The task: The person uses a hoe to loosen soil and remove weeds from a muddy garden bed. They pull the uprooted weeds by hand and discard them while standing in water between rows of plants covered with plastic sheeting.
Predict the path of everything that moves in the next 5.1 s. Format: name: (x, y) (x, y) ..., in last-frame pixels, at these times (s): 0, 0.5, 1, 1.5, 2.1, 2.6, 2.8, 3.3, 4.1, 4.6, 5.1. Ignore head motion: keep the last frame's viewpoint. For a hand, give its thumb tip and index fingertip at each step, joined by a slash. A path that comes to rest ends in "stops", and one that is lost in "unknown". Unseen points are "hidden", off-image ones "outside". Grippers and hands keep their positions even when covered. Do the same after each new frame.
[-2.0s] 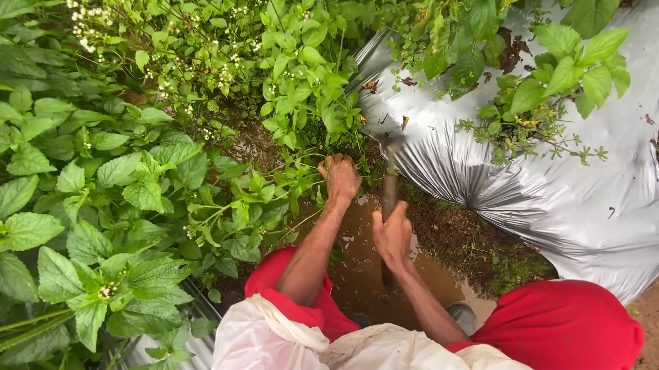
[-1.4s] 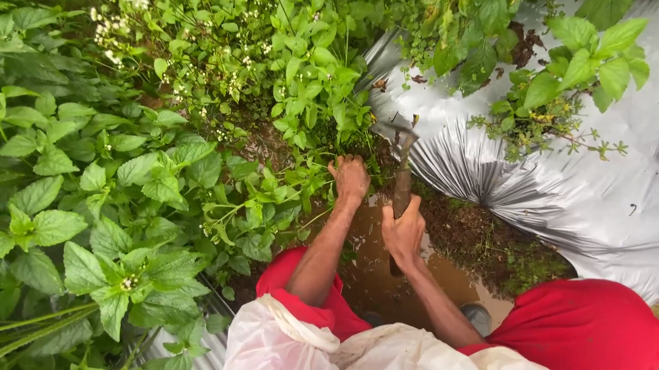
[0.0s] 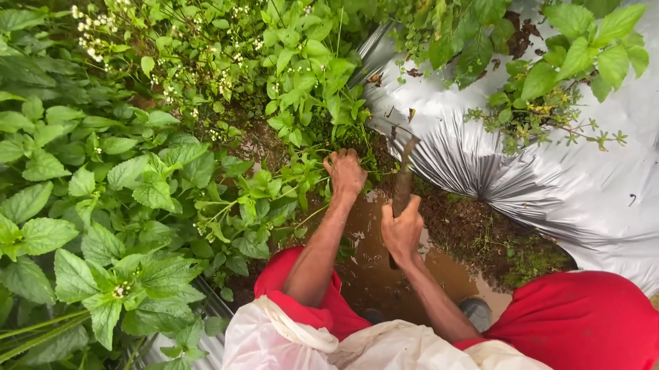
long leafy weed with white buds: (259, 197) (260, 197) (261, 202) (264, 201) (267, 204) (277, 214) (276, 213) (278, 214) (281, 219) (280, 219) (269, 225)
left hand: (357, 173)/(357, 166) (357, 174)/(355, 167) (358, 175)/(354, 166) (358, 176)/(354, 167) (358, 170)/(357, 167) (359, 170)/(358, 168) (364, 166)/(359, 168) (364, 162)/(362, 169) (364, 164)/(364, 174) (361, 163)/(361, 172) (333, 155)/(337, 163)

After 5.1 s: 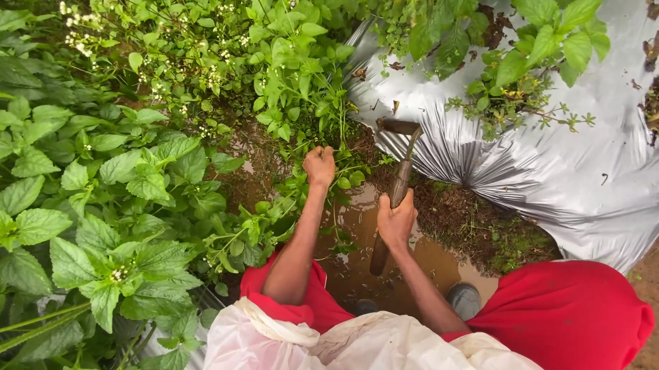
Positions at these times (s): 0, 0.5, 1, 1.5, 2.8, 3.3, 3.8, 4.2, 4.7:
hand hoe with wooden handle: (399, 187) (401, 188) (433, 183) (437, 182) (385, 202) (390, 203) (397, 209) (391, 212) (391, 206)
long leafy weed with white buds: (262, 220) (262, 174) (275, 165) (275, 165) (275, 165) (249, 182) (266, 151) (261, 155) (258, 159)
left hand: (322, 148)/(327, 156) (362, 169)/(354, 146) (397, 166)/(382, 159) (379, 158)/(380, 158) (357, 164)/(360, 163) (357, 160)/(357, 157) (360, 167)/(366, 161) (358, 173)/(364, 171) (359, 172)/(365, 173)
right hand: (382, 198)/(391, 198) (387, 200)/(393, 200) (416, 192)/(420, 195) (420, 193)/(423, 196) (373, 212)/(379, 209) (376, 218)/(381, 216) (381, 224)/(388, 221) (382, 221)/(386, 221) (380, 211)/(393, 211)

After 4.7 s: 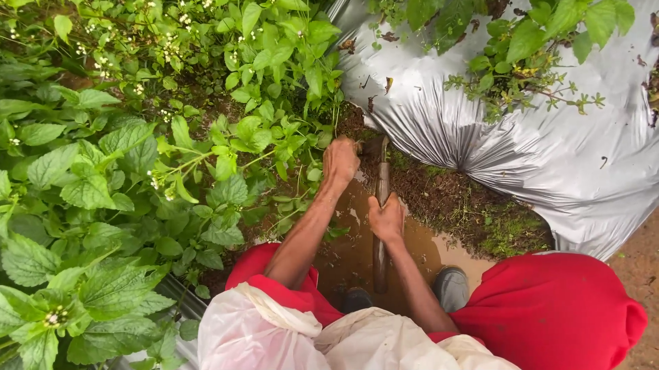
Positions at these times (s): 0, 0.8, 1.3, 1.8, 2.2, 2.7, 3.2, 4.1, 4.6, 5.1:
hand hoe with wooden handle: (383, 195) (377, 193) (374, 191) (371, 188) (371, 186) (370, 182) (372, 185) (365, 186) (369, 197) (358, 184)
long leafy weed with white buds: (235, 149) (227, 162) (231, 202) (245, 238) (250, 235) (215, 206) (230, 223) stops
left hand: (348, 158)/(355, 159) (334, 157)/(335, 159) (337, 155)/(336, 152) (336, 156)/(337, 166) (343, 164)/(342, 171) (322, 147)/(295, 131) (315, 163)/(299, 156) (313, 154)/(308, 147) (320, 153)/(321, 147) (303, 149)/(307, 154)
right hand: (373, 201)/(385, 200) (364, 201)/(373, 200) (358, 197)/(379, 193) (354, 195)/(370, 191) (359, 187)/(373, 189) (361, 186)/(371, 185) (362, 192)/(366, 197) (356, 194)/(360, 197) (355, 205)/(359, 207) (348, 190)/(352, 192)

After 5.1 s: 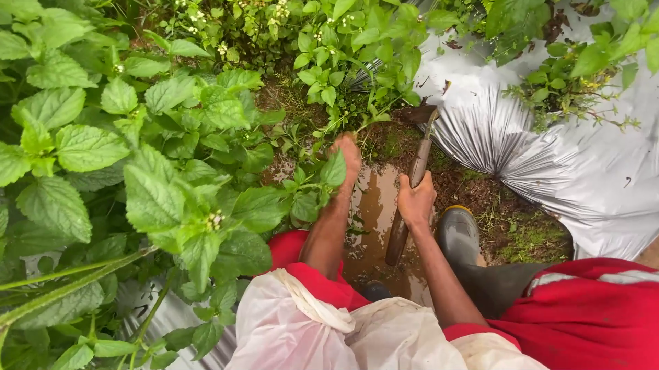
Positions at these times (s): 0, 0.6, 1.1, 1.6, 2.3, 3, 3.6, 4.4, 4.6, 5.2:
hand hoe with wooden handle: (416, 173) (403, 179) (399, 173) (406, 171) (397, 172) (409, 168) (394, 177) (414, 165) (399, 171) (415, 162)
small green weed clump: hidden hidden (332, 128) (342, 145) (342, 138) (349, 135) (350, 135) (347, 136) (345, 140) (340, 144)
left hand: (346, 140)/(349, 146) (338, 157)/(333, 150) (368, 141)/(363, 116) (348, 162)/(352, 153) (354, 167)/(355, 158) (367, 153)/(354, 149) (367, 151)/(354, 147) (362, 151)/(350, 150) (363, 149)/(348, 145) (361, 170)/(350, 153)
right hand: (405, 177)/(408, 180) (394, 187)/(399, 183) (389, 182)/(398, 178) (396, 183)/(401, 178) (390, 184)/(395, 180) (393, 173)/(401, 173) (383, 187)/(392, 186) (398, 168)/(404, 163) (391, 182)/(397, 179) (397, 173)/(404, 168)

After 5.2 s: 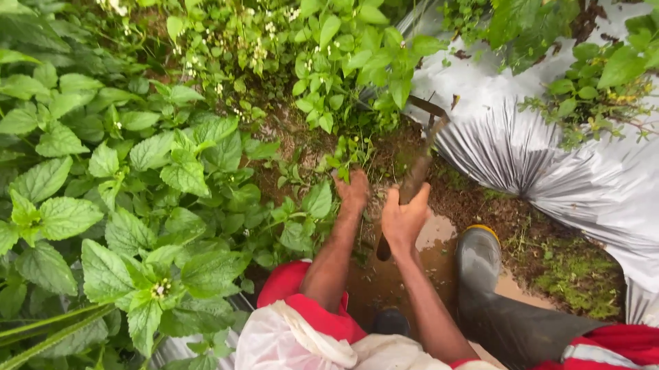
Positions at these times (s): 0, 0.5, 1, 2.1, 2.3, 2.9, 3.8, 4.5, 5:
hand hoe with wooden handle: (412, 181) (406, 181) (405, 178) (404, 189) (402, 187) (409, 179) (423, 174) (394, 194) (397, 190)
left hand: (368, 184)/(357, 165) (362, 166)/(338, 166) (359, 168)/(338, 171) (367, 183)/(351, 170) (365, 173)/(347, 165) (361, 168)/(348, 173) (359, 184)/(354, 169) (364, 185)/(353, 170) (359, 175)/(358, 174)
right hand: (392, 193)/(400, 187) (388, 195)/(394, 191) (392, 185)/(397, 185) (390, 197)/(401, 191) (386, 199)/(397, 195) (394, 187)/(401, 183) (403, 181)/(411, 177) (382, 203)/(392, 201) (384, 199)/(395, 198)

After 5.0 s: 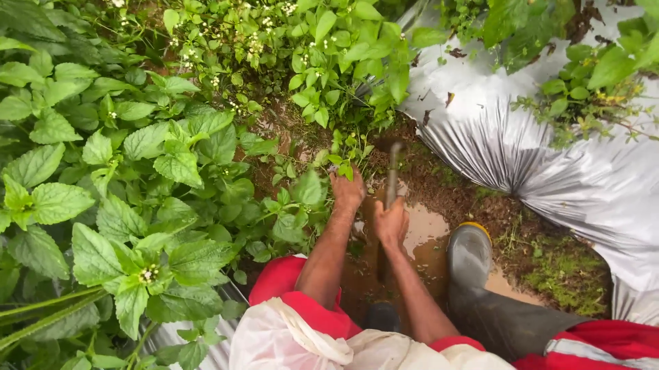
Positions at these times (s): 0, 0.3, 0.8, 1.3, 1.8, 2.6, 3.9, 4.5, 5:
hand hoe with wooden handle: (390, 195) (417, 175) (414, 176) (419, 177) (419, 177) (400, 183) (395, 191) (410, 174) (406, 186)
small green weed clump: (347, 154) (345, 155) (344, 152) (344, 156) (344, 154) (338, 152) (329, 185) stops
left hand: (353, 180)/(352, 179) (357, 171)/(353, 179) (355, 183)/(351, 178) (357, 194)/(350, 172) (351, 174)/(345, 179) (363, 167)/(364, 148) (361, 181)/(365, 176) (364, 176)/(363, 172) (367, 172)/(364, 166)
right hand: (377, 204)/(388, 204) (401, 181)/(420, 168) (399, 179)/(403, 173) (399, 181)/(426, 173) (404, 183)/(420, 170) (385, 195)/(389, 193) (381, 201)/(393, 198) (394, 184)/(401, 172) (390, 196)/(400, 183)

